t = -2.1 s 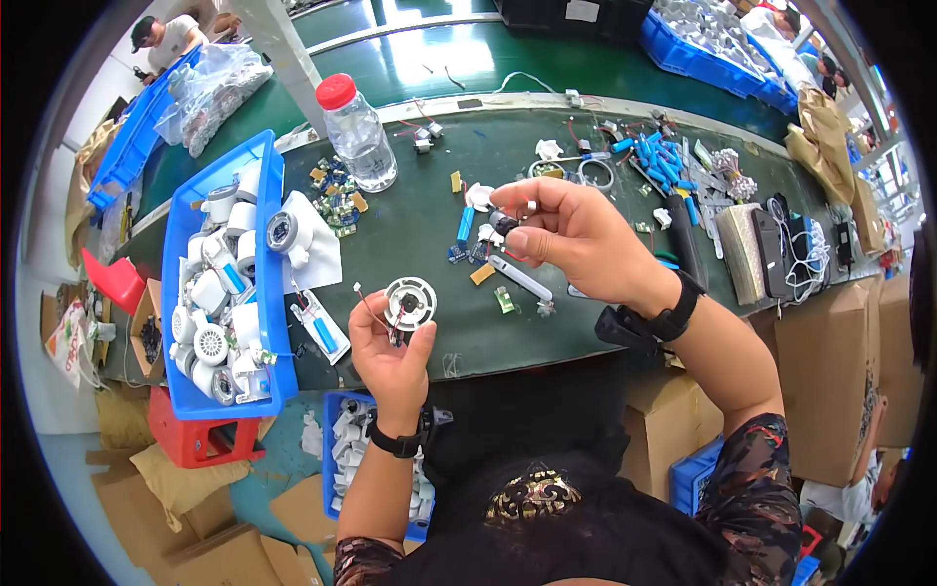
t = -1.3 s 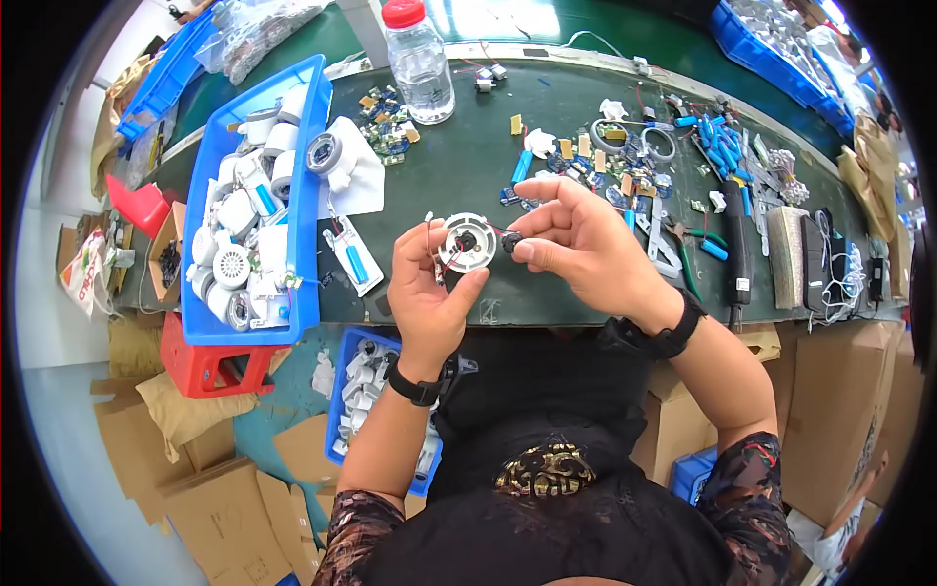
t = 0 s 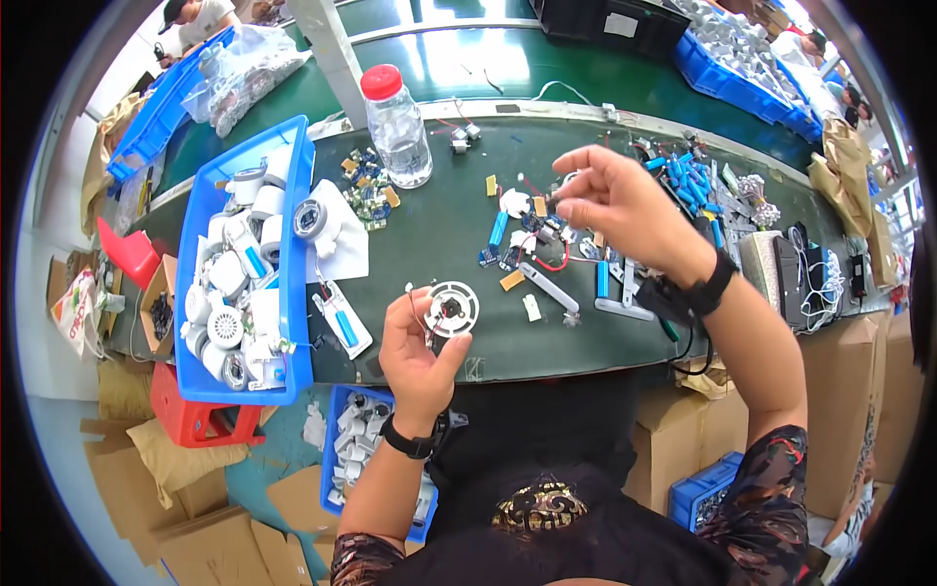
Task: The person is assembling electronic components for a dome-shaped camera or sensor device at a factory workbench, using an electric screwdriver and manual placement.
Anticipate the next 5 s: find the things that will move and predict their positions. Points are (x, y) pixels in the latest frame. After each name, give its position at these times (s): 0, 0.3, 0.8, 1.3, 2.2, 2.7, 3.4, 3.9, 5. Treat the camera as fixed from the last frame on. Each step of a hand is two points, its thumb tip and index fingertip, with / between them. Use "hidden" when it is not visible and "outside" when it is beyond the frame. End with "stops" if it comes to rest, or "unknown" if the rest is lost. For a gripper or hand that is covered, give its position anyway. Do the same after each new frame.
white round plastic motor mount: (451, 309) (459, 311) (443, 307) (429, 276) (743, 291) (740, 263) stops
small black motor with wires: (564, 196) (535, 147) (523, 105) hidden hidden hidden hidden hidden hidden
blue cylindrical battery: (499, 227) (499, 227) (499, 227) (499, 227) (499, 227) (499, 227) (499, 227) (499, 227) (473, 255)
blue cylindrical battery: (689, 287) (689, 287) (689, 287) (689, 287) (689, 287) (689, 287) (689, 287) (692, 266) hidden
left hand: (465, 337)/(429, 299) (470, 341)/(434, 307) (456, 331)/(425, 322) (421, 298)/(404, 299) (665, 379)/(672, 331) (491, 376)/(483, 349) (613, 400)/(636, 369) (514, 355)/(514, 340) (462, 263)/(450, 239)
right hand: (563, 210)/(557, 174) (535, 145)/(536, 144) (523, 106)/(527, 109) (712, 378)/(716, 351) (751, 298)/(753, 272) (747, 275)/(765, 249) (697, 303)/(712, 281) (686, 266)/(695, 266) (701, 204)/(689, 174)

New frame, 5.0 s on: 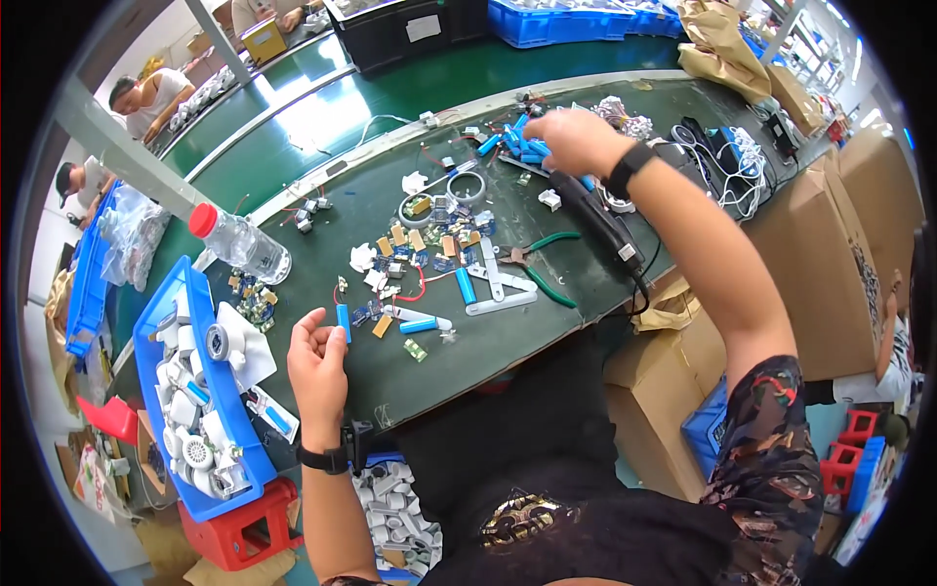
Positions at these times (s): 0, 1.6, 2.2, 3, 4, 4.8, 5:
blue cylindrical battery: (343, 321) (368, 329) stops
left hand: (343, 330)/(330, 312) (347, 384)/(333, 379) (348, 387)/(334, 382) (357, 393)/(342, 387) stops
right hand: (549, 159)/(526, 137) (550, 148)/(523, 121) (562, 97)/(558, 85) (537, 102)/(523, 97) (564, 88)/(556, 78) (556, 104)/(557, 96) (546, 102)/(544, 94)

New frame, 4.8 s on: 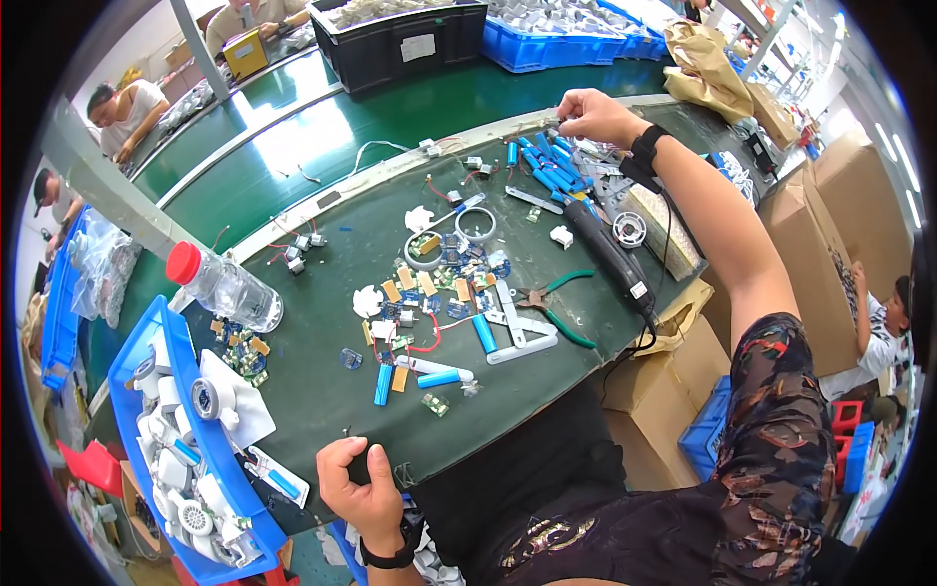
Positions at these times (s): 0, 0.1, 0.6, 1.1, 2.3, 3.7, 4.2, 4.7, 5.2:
small silver motor: (561, 120) (559, 119) (496, 130) (483, 158) stops
right hand: (560, 133)/(561, 125) (551, 131)/(548, 122) (498, 142)/(483, 130) (514, 139)/(484, 111) (504, 149)/(496, 133) (479, 119)/(478, 112) (480, 161)/(467, 155) (467, 164)/(465, 161) (447, 151)/(442, 142)

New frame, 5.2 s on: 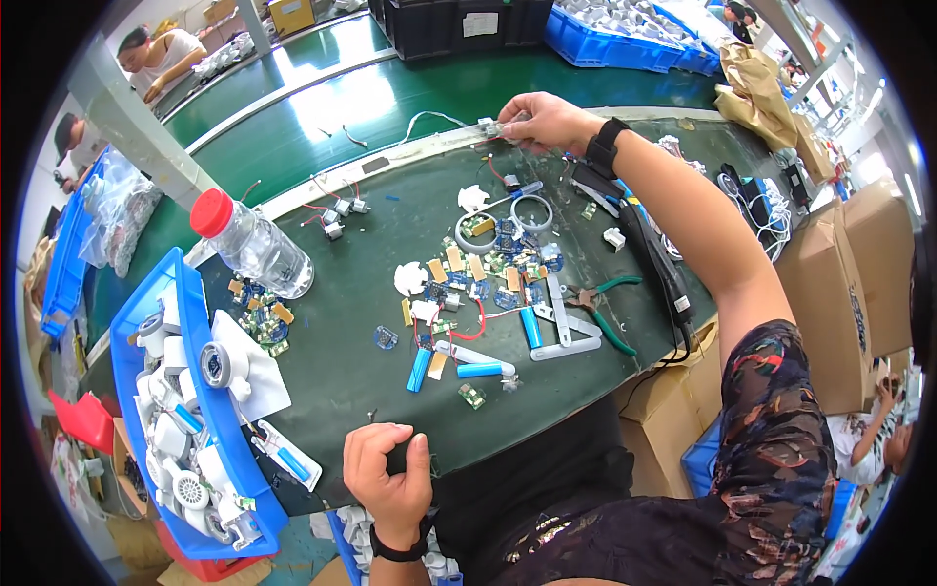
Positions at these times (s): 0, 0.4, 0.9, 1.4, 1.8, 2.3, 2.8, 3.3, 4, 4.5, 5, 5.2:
small silver motor: (543, 149) (543, 149) (543, 149) (524, 146) (510, 144) (503, 147) (504, 143) (511, 170) hidden hidden hidden hidden
right hand: (504, 134)/(499, 124) (533, 155)/(530, 120) (581, 167)/(571, 141) (516, 175)/(472, 140) (524, 164)/(486, 139) (508, 172)/(486, 162) (513, 157)/(492, 141) (526, 180)/(489, 162) (491, 191)/(481, 182) (505, 188)/(492, 176) (567, 210)/(534, 178) (657, 376)/(634, 361)

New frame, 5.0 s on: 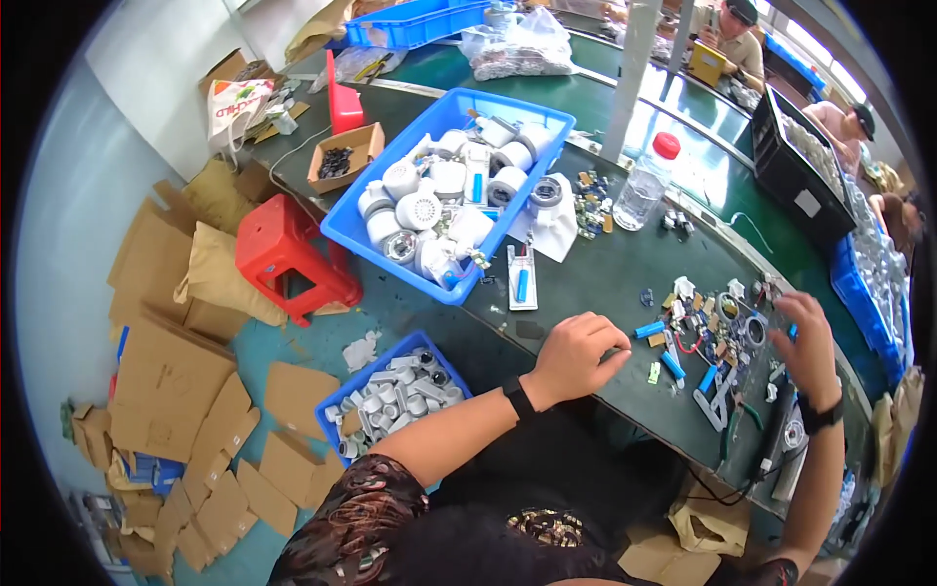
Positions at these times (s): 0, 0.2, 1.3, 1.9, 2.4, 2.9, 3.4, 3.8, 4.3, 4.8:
white dome device with open battery handle: (444, 256) (444, 256) (427, 251) (450, 239) (516, 271) (638, 392) (695, 414) (693, 374) (672, 370) (657, 358)
left hand: (625, 352)/(620, 349) (614, 353)/(611, 348) (393, 220)/(398, 211) (446, 159)/(440, 154) (465, 127)/(486, 124) (617, 322)/(625, 312) (631, 397)/(640, 379) (646, 420)/(648, 404) (629, 410)/(637, 402) (630, 409)/(639, 390)
right hand: (778, 339)/(780, 307) (745, 460)/(752, 430) (626, 481)/(644, 458) (604, 478)/(618, 455) (576, 468)/(591, 451) (634, 421)/(622, 381) (689, 426)/(716, 389) (681, 388)/(714, 353) (657, 390)/(704, 353) (634, 380)/(690, 344)

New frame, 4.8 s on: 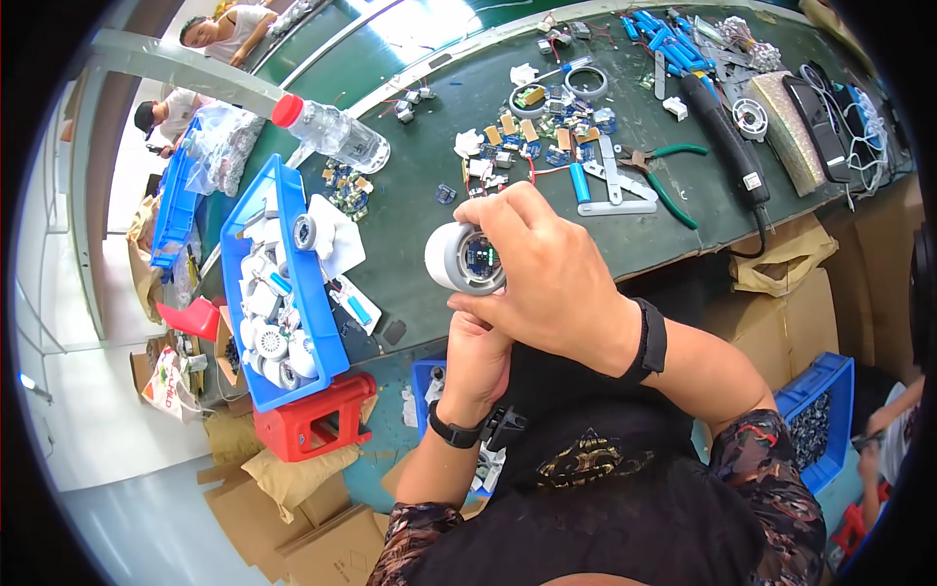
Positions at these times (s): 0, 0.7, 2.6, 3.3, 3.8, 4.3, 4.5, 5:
white dome device with open battery handle: (466, 259) (474, 262) (500, 271) (498, 270) (493, 273) (499, 271) (513, 271) (603, 305)
black electric screwdriver: (726, 141) (726, 141) (726, 141) (726, 141) (716, 133) (722, 125) (759, 135) (633, 244)
left hand: (522, 306)/(516, 279) (497, 322)/(485, 280) (497, 281)/(482, 225) (500, 276)/(486, 227) (479, 276)/(489, 233) (496, 278)/(493, 234) (514, 291)/(512, 237) (595, 348)/(602, 237)
right hand: (471, 299)/(467, 217) (471, 296)/(474, 214) (526, 291)/(505, 240) (532, 287)/(514, 228) (727, 167)/(742, 132) (741, 168)/(755, 132) (771, 196)/(786, 148) (690, 279)/(690, 215)

